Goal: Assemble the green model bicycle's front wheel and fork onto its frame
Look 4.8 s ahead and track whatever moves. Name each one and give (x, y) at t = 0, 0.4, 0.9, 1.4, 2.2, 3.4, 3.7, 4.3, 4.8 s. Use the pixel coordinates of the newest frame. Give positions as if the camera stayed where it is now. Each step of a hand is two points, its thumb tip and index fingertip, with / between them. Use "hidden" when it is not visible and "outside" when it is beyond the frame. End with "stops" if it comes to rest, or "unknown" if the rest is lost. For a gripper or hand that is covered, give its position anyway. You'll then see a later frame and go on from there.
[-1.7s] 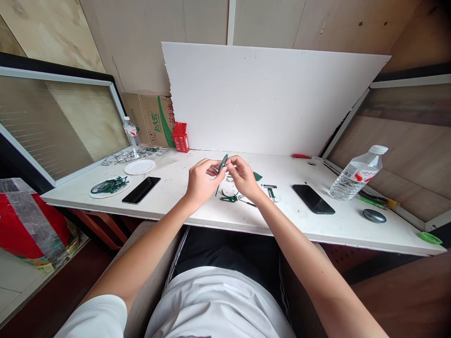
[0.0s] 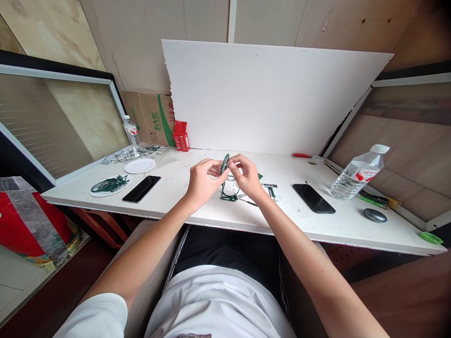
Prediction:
green model bicycle frame with wheel and fork: (224, 167) (225, 167) (221, 167) (220, 169) (219, 169) (223, 157) stops
left hand: (229, 171)/(226, 167) (229, 171)/(226, 167) (227, 169)/(223, 166) (226, 170)/(221, 169) (225, 170)/(221, 168) (224, 165)/(224, 157) stops

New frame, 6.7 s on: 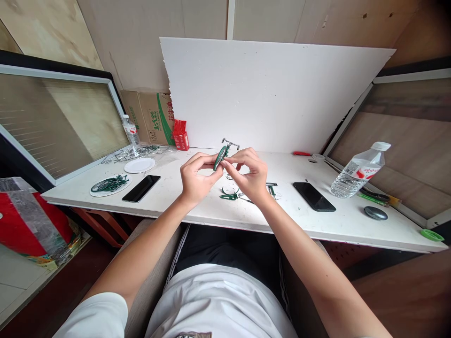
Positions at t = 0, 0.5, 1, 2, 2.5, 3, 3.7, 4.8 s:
right hand: (223, 163)/(225, 163) (225, 165)/(226, 166) (223, 163)/(224, 162) (228, 167)/(226, 165) (231, 160)/(231, 167) (231, 157)/(231, 166) (228, 159)/(227, 164) (228, 160)/(227, 165)

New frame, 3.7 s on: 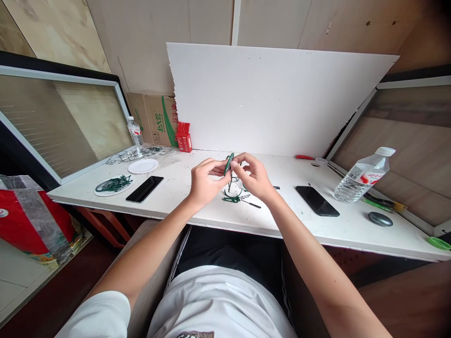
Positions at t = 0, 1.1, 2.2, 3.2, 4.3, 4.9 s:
left hand: (233, 172)/(231, 165) (230, 170)/(230, 165) (228, 168)/(228, 160) (221, 170)/(225, 160) (226, 168)/(228, 161) (224, 168)/(227, 159)

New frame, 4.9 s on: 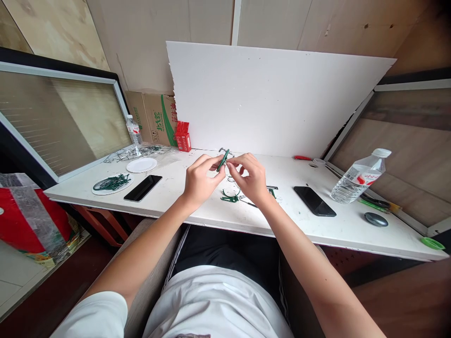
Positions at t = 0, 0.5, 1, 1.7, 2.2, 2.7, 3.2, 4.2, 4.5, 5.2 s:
left hand: (223, 167)/(225, 158) (226, 168)/(228, 162) (226, 166)/(227, 162) (225, 167)/(226, 159) (227, 168)/(227, 161) (229, 176)/(231, 158) stops
right hand: (229, 166)/(226, 166) (230, 165)/(226, 165) (228, 164)/(225, 167) (230, 165)/(227, 164) (232, 165)/(228, 165) (232, 163)/(229, 164) (230, 162)/(228, 165) (235, 158)/(231, 156) (237, 157)/(233, 157) (232, 161)/(229, 160)

